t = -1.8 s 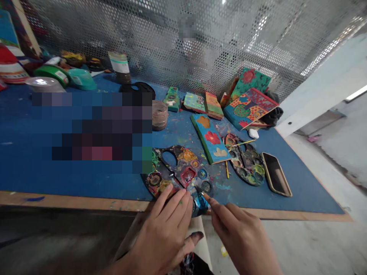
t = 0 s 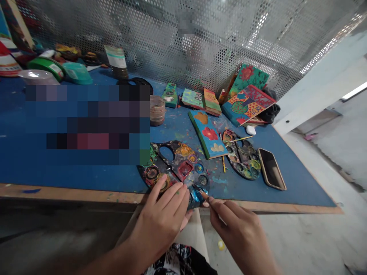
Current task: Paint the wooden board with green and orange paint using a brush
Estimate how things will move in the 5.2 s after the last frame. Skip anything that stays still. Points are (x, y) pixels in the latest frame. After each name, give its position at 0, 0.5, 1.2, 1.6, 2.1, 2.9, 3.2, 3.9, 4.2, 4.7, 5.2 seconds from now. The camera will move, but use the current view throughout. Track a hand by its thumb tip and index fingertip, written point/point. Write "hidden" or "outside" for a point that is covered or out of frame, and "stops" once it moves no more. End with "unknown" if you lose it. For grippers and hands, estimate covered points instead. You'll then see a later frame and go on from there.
wooden-handled scraping tool: (205, 196) (203, 194) (203, 199) (204, 201) (204, 199) (201, 202) (202, 205) (202, 202) (203, 202) (202, 203) (230, 187)
left hand: (191, 206)/(192, 194) (192, 206)/(193, 194) (191, 205)/(187, 206) stops
right hand: (214, 208)/(206, 207) (214, 208)/(206, 208) (209, 210)/(205, 204) (210, 212)/(205, 206) (210, 213)/(205, 206) (207, 214)/(203, 208) (205, 215)/(201, 207) (207, 212)/(203, 208) (207, 213)/(205, 211) (207, 211)/(203, 207) (229, 194)/(226, 188)

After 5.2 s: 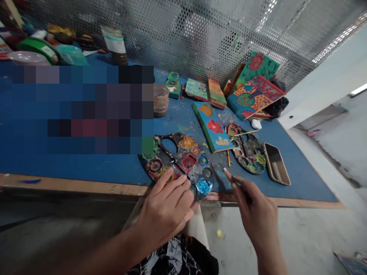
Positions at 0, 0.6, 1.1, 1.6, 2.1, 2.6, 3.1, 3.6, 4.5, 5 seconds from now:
wooden-handled scraping tool: (235, 180) (235, 174) (229, 170) (225, 166) (225, 166) (213, 162) (212, 164) stops
left hand: (193, 197)/(190, 200) (191, 198)/(189, 205) (194, 199)/(190, 204) (193, 198)/(192, 201) (191, 209)/(194, 209) (192, 196)/(196, 191) stops
right hand: (234, 187)/(231, 181) (196, 181)/(194, 182) (193, 180)/(195, 180) (227, 158)/(232, 166) (225, 163)/(226, 164) (216, 172)/(213, 170) (209, 159)/(217, 165) (210, 162)/(217, 166) (210, 162)/(218, 169) (212, 165)/(219, 171)

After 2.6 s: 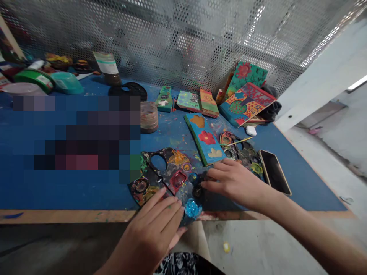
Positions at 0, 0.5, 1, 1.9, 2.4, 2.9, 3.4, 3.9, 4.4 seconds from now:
paint-stained palette with bright blue well: (167, 182) (165, 182) (165, 182) (165, 181) (165, 183) (165, 181) (166, 182) (166, 183) (165, 171)
wooden-handled scraping tool: (205, 180) (203, 183) (201, 183) (201, 184) (202, 185) (207, 190) (220, 175) (218, 202) (202, 206)
left hand: (182, 221)/(187, 214) (184, 221)/(188, 214) (183, 220)/(188, 214) (183, 220)/(189, 211) (183, 220)/(188, 212) (181, 221)/(187, 210) (184, 240)/(185, 214) (138, 217)/(132, 184) (133, 166)/(136, 156)
right hand: (209, 190)/(206, 187) (201, 176)/(210, 182) (203, 178)/(210, 183) (202, 179)/(211, 186) (204, 182)/(213, 188) (210, 195)/(209, 198) (216, 178)/(215, 180) (217, 205)/(209, 205) (204, 211)/(195, 201)

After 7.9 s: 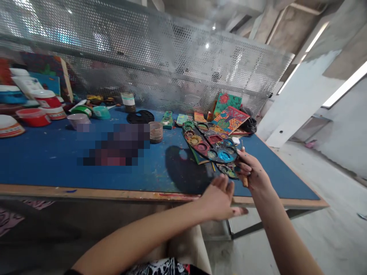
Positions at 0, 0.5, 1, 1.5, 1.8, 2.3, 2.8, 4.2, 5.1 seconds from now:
paint-stained palette with bright blue well: (210, 144) (197, 143) (179, 150) (170, 150) (170, 155) (167, 155) (168, 158) stops
wooden-handled scraping tool: (244, 174) (229, 173) (212, 169) (209, 157) (188, 169) (181, 176) (181, 174) (181, 177) (182, 171)
left hand: (245, 209)/(233, 182) (237, 269)/(244, 273) (151, 149)/(157, 147) (153, 151)/(147, 147) (154, 155)/(147, 154) (152, 155)/(148, 155) stops
right hand: (237, 152)/(240, 155) (221, 152)/(227, 157) (203, 158)/(208, 164) (200, 158)/(204, 162) (187, 168)/(187, 171) (187, 172)/(186, 174) (187, 169)/(187, 172) (185, 170)/(184, 171) (187, 168)/(187, 170)

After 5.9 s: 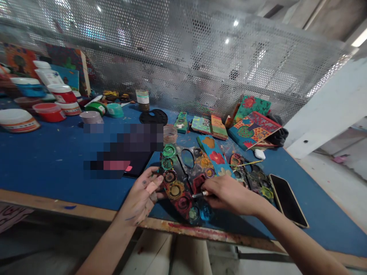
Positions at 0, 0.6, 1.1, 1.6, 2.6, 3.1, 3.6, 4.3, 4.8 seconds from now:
paint-stained palette with bright blue well: (187, 183) (189, 184) (184, 182) (181, 178) (185, 189) (185, 186) (213, 120) (211, 132) (211, 132)
paint-stained palette with yellow-green wells: (253, 179) (253, 179) (253, 179) (253, 179) (253, 179) (253, 179) (253, 179) (253, 179) (248, 166)
wooden-handled scraping tool: (202, 195) (247, 243) (192, 223) (169, 220) hidden hidden (302, 262) (295, 231) (270, 206)
left hand: (169, 177)/(160, 171) (169, 177)/(162, 173) (168, 187)/(164, 182) (167, 187)/(163, 184) (167, 187)/(162, 184) (171, 184)/(161, 172) (201, 114)/(201, 114) (223, 165)/(218, 157) (192, 192)/(193, 173)
right hand: (209, 196)/(210, 200) (252, 244)/(248, 254) (194, 213)/(187, 214) (175, 207)/(172, 205) unknown

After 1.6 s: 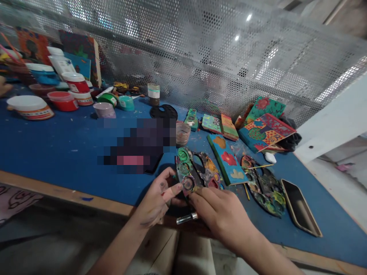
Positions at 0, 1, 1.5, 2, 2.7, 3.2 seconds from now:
paint-stained palette with bright blue well: (197, 176) (200, 187) (200, 184) (228, 119) (224, 131) (224, 131)
paint-stained palette with yellow-green wells: (264, 186) (264, 186) (264, 186) (264, 186) (264, 186) (260, 169)
wooden-handled scraping tool: (189, 218) hidden hidden (316, 268) (311, 237) (282, 210)
left hand: (187, 185)/(180, 181) (187, 185)/(179, 181) (190, 182)/(178, 169) (219, 112)/(218, 112) (239, 166)/(233, 158) (209, 191)/(209, 172)

